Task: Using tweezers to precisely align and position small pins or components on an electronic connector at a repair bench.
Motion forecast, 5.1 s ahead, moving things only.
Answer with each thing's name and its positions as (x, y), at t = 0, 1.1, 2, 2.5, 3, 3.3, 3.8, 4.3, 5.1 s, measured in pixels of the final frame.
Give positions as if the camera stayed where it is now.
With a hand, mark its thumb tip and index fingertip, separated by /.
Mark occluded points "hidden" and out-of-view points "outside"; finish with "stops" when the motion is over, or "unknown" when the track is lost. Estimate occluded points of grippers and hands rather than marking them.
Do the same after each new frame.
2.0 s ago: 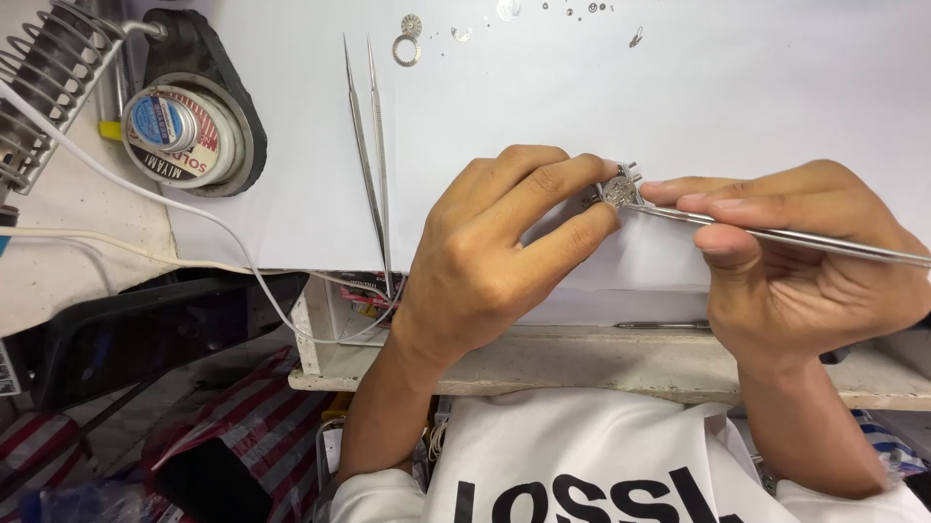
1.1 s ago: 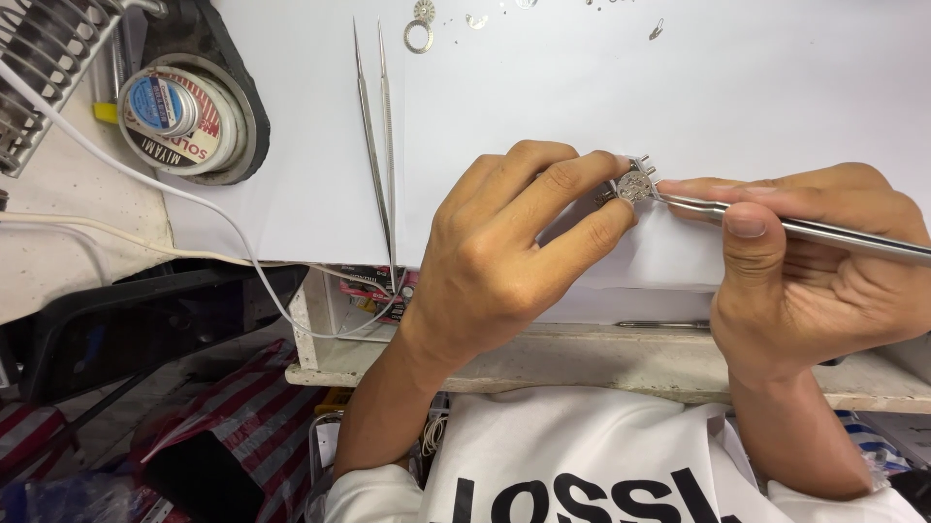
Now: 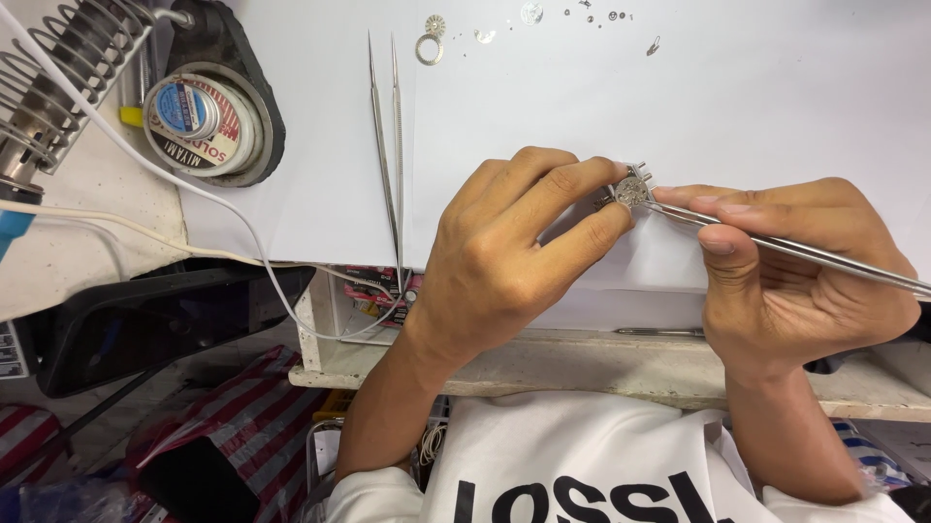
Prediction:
long steel tweezers: (807, 253) (885, 203) (858, 273) (850, 280) (845, 291) (863, 254) (856, 259) (845, 247) (827, 252)
small metal holder with watch movement: (630, 190) (705, 203) (630, 204) (630, 207) (634, 207) (633, 205) (632, 201) stops
left hand: (592, 184)/(613, 213) (687, 210)/(680, 224) (609, 207)/(612, 227) (612, 211)/(615, 227) (615, 209)/(613, 233) (612, 208)/(622, 226) (608, 204)/(611, 225) (604, 199)/(608, 223) (601, 196)/(608, 224)
right hand: (718, 221)/(722, 217) (888, 206)/(878, 163) (697, 208)/(710, 242) (699, 212)/(701, 245) (701, 217)/(698, 254) (691, 202)/(707, 235) (691, 200)/(710, 230) (700, 198)/(714, 224) (709, 205)/(708, 232)

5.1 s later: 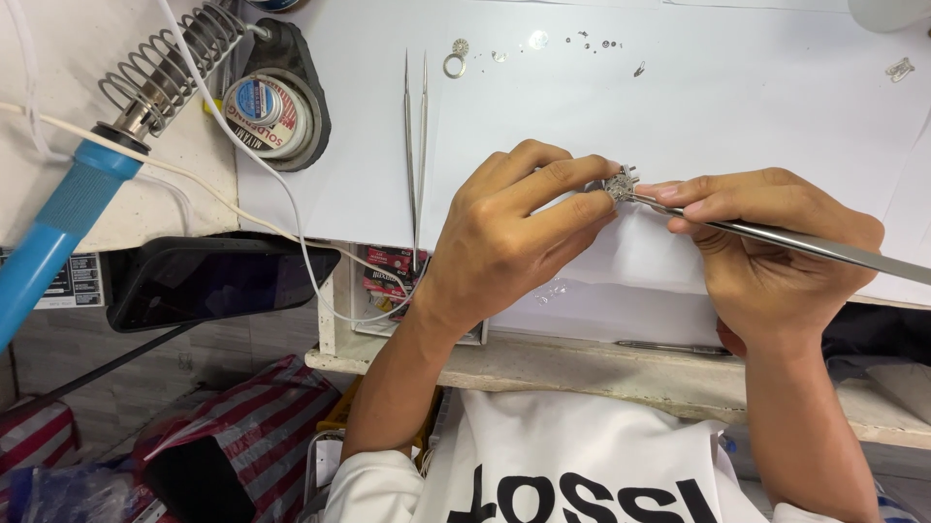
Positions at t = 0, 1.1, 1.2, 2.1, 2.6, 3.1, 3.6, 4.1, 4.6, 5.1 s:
long steel tweezers: (793, 241) (792, 205) (791, 205) (781, 196) (781, 216) (776, 221) (774, 225) (758, 305) (703, 347) (706, 344)
right hand: (695, 203)/(691, 222) (703, 199)/(700, 200) (706, 202)/(701, 197) (680, 177)/(703, 193) (677, 190)/(696, 206) (686, 195)/(701, 207) (686, 191)/(697, 211) (668, 209)/(672, 238) (650, 245)/(654, 253) (667, 240)/(661, 259)

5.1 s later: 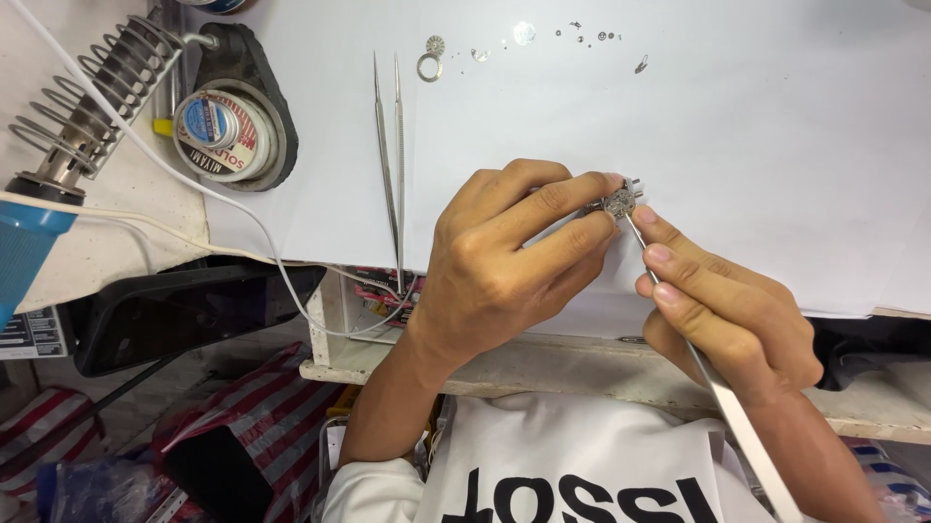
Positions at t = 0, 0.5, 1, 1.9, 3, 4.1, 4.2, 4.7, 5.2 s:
long steel tweezers: (717, 381) (721, 375) (690, 380) (719, 376) (728, 367) (667, 362) (675, 362) (742, 362) (780, 319)
right hand: (674, 259)/(668, 287) (663, 258)/(663, 277) (645, 272)/(648, 293) (661, 262)/(667, 293) (661, 247)/(669, 279) (640, 273)/(638, 292) (643, 272)/(646, 290) (682, 238)/(676, 280) (685, 251)/(721, 252)

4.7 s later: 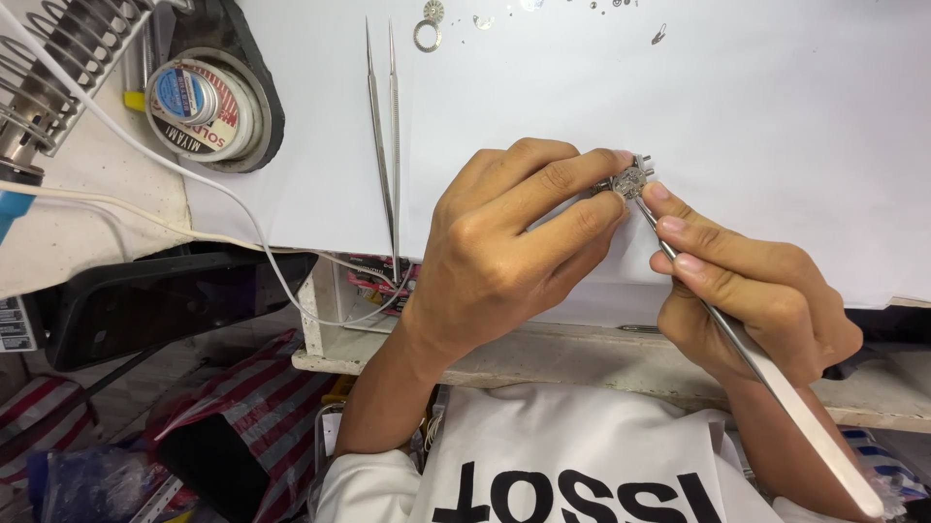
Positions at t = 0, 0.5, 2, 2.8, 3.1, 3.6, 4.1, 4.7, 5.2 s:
long steel tweezers: (756, 356) (801, 311) (756, 353) (804, 238) (800, 238) (804, 228) stops
right hand: (694, 224)/(688, 269) (700, 238)/(738, 239) (640, 277)/(659, 286) (695, 203)/(733, 210) (692, 208)/(733, 208) (708, 211)/(750, 202) (710, 211)/(748, 211) stops

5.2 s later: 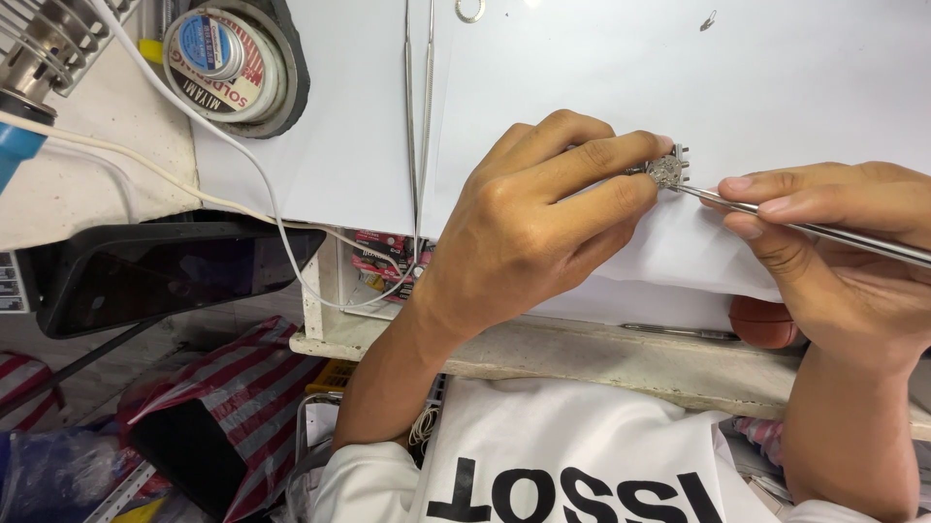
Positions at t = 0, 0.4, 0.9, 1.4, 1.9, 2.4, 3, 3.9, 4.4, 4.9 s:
long steel tweezers: (829, 231) (825, 230) (827, 231) (828, 233) (828, 229) (827, 273) (818, 292) (823, 244) stops
small metal holder with watch movement: (666, 169) (664, 170) (665, 170) (666, 170) (666, 170) (667, 171) (665, 189) stops
left hand: (633, 169)/(636, 197) (635, 169)/(638, 197) (635, 169)/(638, 197) (634, 173)/(639, 197) (636, 172)/(641, 196) (636, 172)/(641, 195) (643, 191)/(643, 205) stops
right hand: (730, 206)/(772, 211) (732, 208)/(772, 212) (736, 208)/(778, 209) (730, 205)/(772, 210) (733, 201)/(769, 203) (734, 217)/(757, 248) (769, 260)/(752, 271) (741, 230)/(773, 222) (728, 221)/(757, 227) (736, 223)/(769, 223)

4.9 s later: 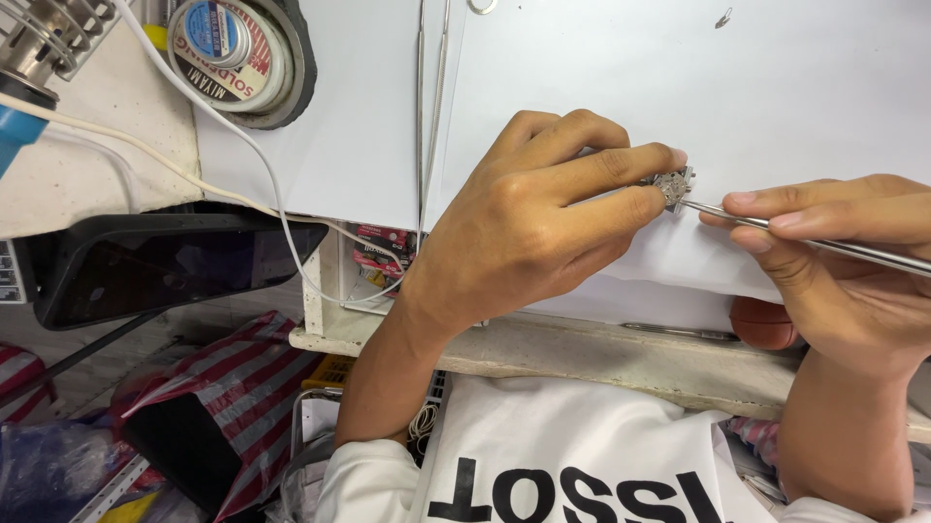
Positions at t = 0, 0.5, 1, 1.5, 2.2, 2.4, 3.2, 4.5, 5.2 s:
long steel tweezers: (829, 244) (831, 247) (832, 247) (829, 252) (823, 329) (820, 327) (801, 345) (826, 322) (822, 318)
left hand: (653, 187)/(636, 205) (650, 184)/(637, 208) (650, 182)/(642, 203) (652, 180)/(649, 203) (653, 176)/(652, 199) stops
right hand: (744, 222)/(777, 222) (737, 222)/(769, 225) (742, 218)/(773, 225) (730, 223)/(770, 229) (724, 246)/(744, 258) (718, 244)/(743, 252) (714, 250)/(722, 256) (726, 231)/(752, 249) (722, 236)/(754, 243)

